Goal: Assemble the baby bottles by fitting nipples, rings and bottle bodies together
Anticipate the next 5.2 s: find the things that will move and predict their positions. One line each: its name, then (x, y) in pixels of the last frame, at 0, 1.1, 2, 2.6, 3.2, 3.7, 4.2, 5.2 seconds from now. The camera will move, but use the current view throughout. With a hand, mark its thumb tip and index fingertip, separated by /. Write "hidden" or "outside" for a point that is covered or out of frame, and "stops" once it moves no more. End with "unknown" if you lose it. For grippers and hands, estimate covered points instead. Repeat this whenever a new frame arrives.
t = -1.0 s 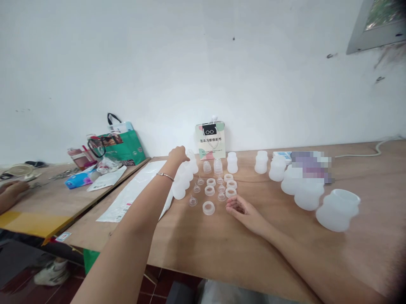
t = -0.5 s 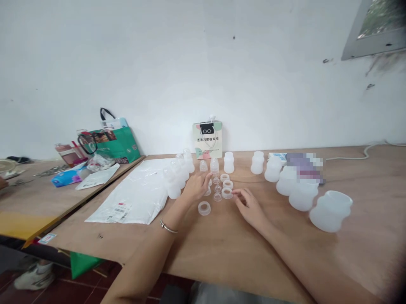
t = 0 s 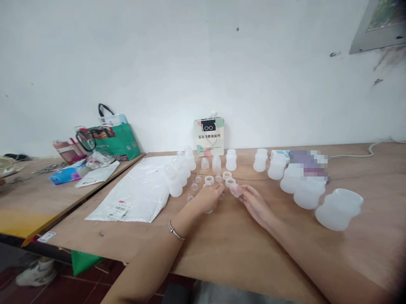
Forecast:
frosted baby bottle body: (231, 160) (231, 160) (231, 160) (231, 160) (231, 160) (239, 158) (235, 198) (236, 201)
white screw ring: (236, 191) (233, 193) (232, 198) (231, 197) (224, 191) (222, 186) (219, 177) (229, 182)
clear silicone nipple: (221, 193) (231, 192) (232, 197) (231, 197) (225, 188) (223, 184) (217, 174) (226, 175)
left hand: (218, 196)/(224, 194) (236, 203)/(236, 194) (238, 206)/(230, 195) (237, 205)/(231, 192) (228, 197)/(228, 185) (227, 191)/(225, 180) (222, 180)/(223, 171) (228, 183)/(226, 170)
right hand: (237, 188)/(237, 190) (239, 188)/(233, 186) (232, 199)/(230, 198) (233, 198)/(233, 199) (240, 169)/(244, 165) (232, 159)/(239, 154) (229, 201)/(230, 189) (230, 200)/(229, 189)

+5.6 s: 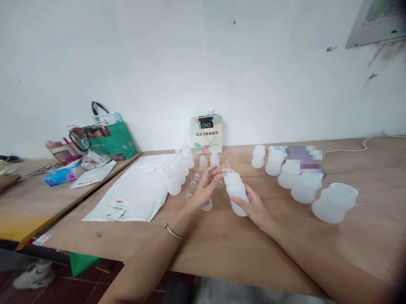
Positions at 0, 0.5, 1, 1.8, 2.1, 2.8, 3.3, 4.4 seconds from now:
frosted baby bottle body: (238, 197) (235, 199) (237, 201) (229, 198) (229, 199) (231, 199) (231, 200) (165, 194)
white screw ring: (232, 178) (229, 179) (230, 181) (229, 183) (228, 183) (230, 184) (230, 183) (160, 181)
clear bottle cap: (203, 160) (203, 160) (203, 160) (203, 162) (201, 152) (230, 178) (229, 179) (158, 177)
left hand: (221, 177)/(219, 168) (225, 181)/(222, 172) (230, 183)/(233, 179) (205, 158)/(203, 153) (205, 148)/(202, 145) (235, 188)/(238, 174) (237, 188)/(238, 174) (167, 187)/(156, 172)
right hand: (230, 196)/(229, 187) (230, 196)/(229, 189) (230, 197)/(229, 194) (223, 201)/(227, 190) stops

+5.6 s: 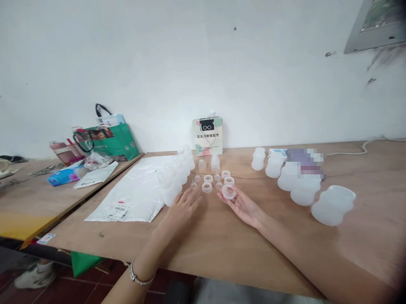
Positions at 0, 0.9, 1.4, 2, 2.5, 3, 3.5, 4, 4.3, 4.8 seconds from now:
clear silicone nipple: hidden (198, 182) (230, 189) (230, 189) (230, 191) (232, 196) (229, 192) (228, 191) (232, 198) (231, 186)
left hand: (189, 207)/(203, 198) (196, 194)/(201, 195) (229, 199)/(234, 194) (233, 202)/(231, 194) (232, 199)/(235, 192) (236, 203)/(237, 188) (237, 198)/(231, 187) (235, 197)/(227, 188) (239, 205)/(232, 194) (232, 195)/(228, 184)
right hand: (231, 185)/(223, 190) (234, 187)/(225, 191) (234, 187)/(229, 189) (236, 185)/(229, 188) (234, 191)/(233, 187) (230, 193)/(232, 192) (229, 194)/(231, 193) (229, 195)/(232, 195) (229, 199)/(231, 195) (235, 186)/(235, 188)

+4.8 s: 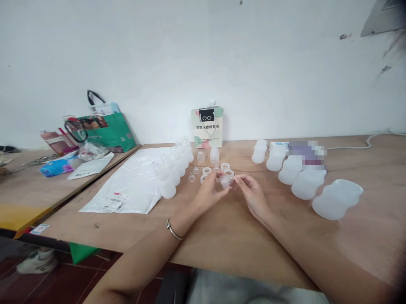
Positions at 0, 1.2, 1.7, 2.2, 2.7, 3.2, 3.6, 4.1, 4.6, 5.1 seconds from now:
frosted baby bottle body: (259, 152) (259, 152) (254, 144) (248, 134) (218, 186) (221, 193) (225, 191) (220, 185) (225, 194) (235, 194)
white screw ring: (226, 180) (233, 181) (233, 182) (233, 182) (237, 174) (232, 177) (233, 176) (227, 170) (234, 175) (238, 175)
clear silicone nipple: (231, 179) (232, 179) (234, 177) (236, 175) (241, 170) (237, 171) (239, 170) (230, 163) (239, 166) (241, 165)
left hand: (231, 188)/(227, 177) (225, 167)/(224, 161) unknown
right hand: (235, 179)/(235, 181) (230, 184)/(234, 170) unknown

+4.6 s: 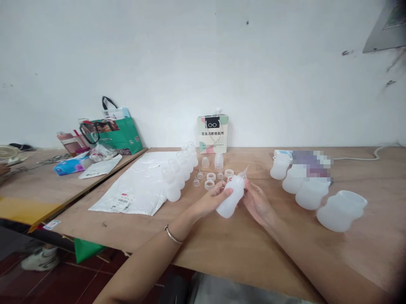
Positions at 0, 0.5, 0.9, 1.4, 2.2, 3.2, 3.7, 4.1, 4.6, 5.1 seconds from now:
frosted baby bottle body: (230, 199) (239, 200) (236, 196) (235, 195) (236, 197) (205, 154) stops
white screw ring: (233, 180) (233, 180) (233, 180) (233, 180) (233, 180) (233, 180) (233, 180) (233, 180) (231, 180) (241, 186)
clear silicone nipple: (244, 173) (245, 172) (238, 177) (235, 177) hidden hidden hidden hidden hidden hidden
clear bottle cap: (206, 163) (206, 163) (206, 163) (207, 161) (238, 177) (203, 142) (205, 146) stops
left hand: (233, 189)/(236, 190) (238, 194)/(238, 187) (209, 161)/(208, 154) (211, 157)/(209, 153) (244, 184)/(247, 172) (210, 149)/(202, 140) (211, 152)/(203, 143) (223, 155)/(222, 155) (224, 184)/(226, 181) (219, 187)/(224, 187)
right hand: (245, 180)/(235, 182) (247, 180)/(239, 177) (236, 187)/(237, 179) (231, 192)/(237, 180) (232, 191)/(240, 181) (228, 196)/(237, 183) (228, 195)/(233, 186) (238, 185)/(239, 180) (229, 182)/(233, 174) (244, 182)/(237, 183)

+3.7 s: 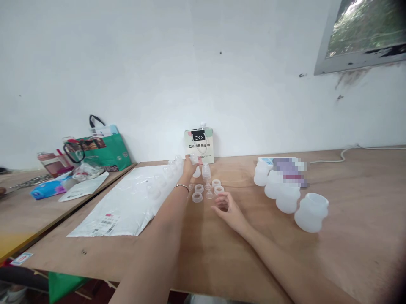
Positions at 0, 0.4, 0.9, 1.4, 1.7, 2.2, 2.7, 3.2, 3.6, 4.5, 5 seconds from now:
white screw ring: (219, 190) (219, 190) (218, 190) (225, 196) (224, 193) (222, 193) (221, 194) (218, 195) (220, 196) (216, 195) (216, 200)
clear silicone nipple: (209, 195) (209, 195) (209, 194) (209, 193) (207, 186) (219, 191) (221, 194) (219, 195) (221, 196) (220, 194) (217, 197)
left hand: (199, 164)/(191, 155) (207, 167)/(206, 167) (211, 195)/(214, 192) (207, 199)/(212, 198) (209, 191)/(210, 187) (219, 196)/(221, 193) (223, 202)/(224, 195) (224, 203)/(220, 184) (226, 203)/(223, 191) (222, 201)/(219, 191) (224, 203)/(223, 197)
right hand: (214, 206)/(219, 197) (224, 195)/(225, 190) (217, 193)/(220, 184) (228, 192)/(223, 193) (228, 190)/(224, 190) (227, 190)/(222, 189) (226, 192)/(223, 191) (224, 197)/(224, 195) (222, 201)/(222, 195) (225, 193)/(225, 196) (229, 184)/(229, 181)

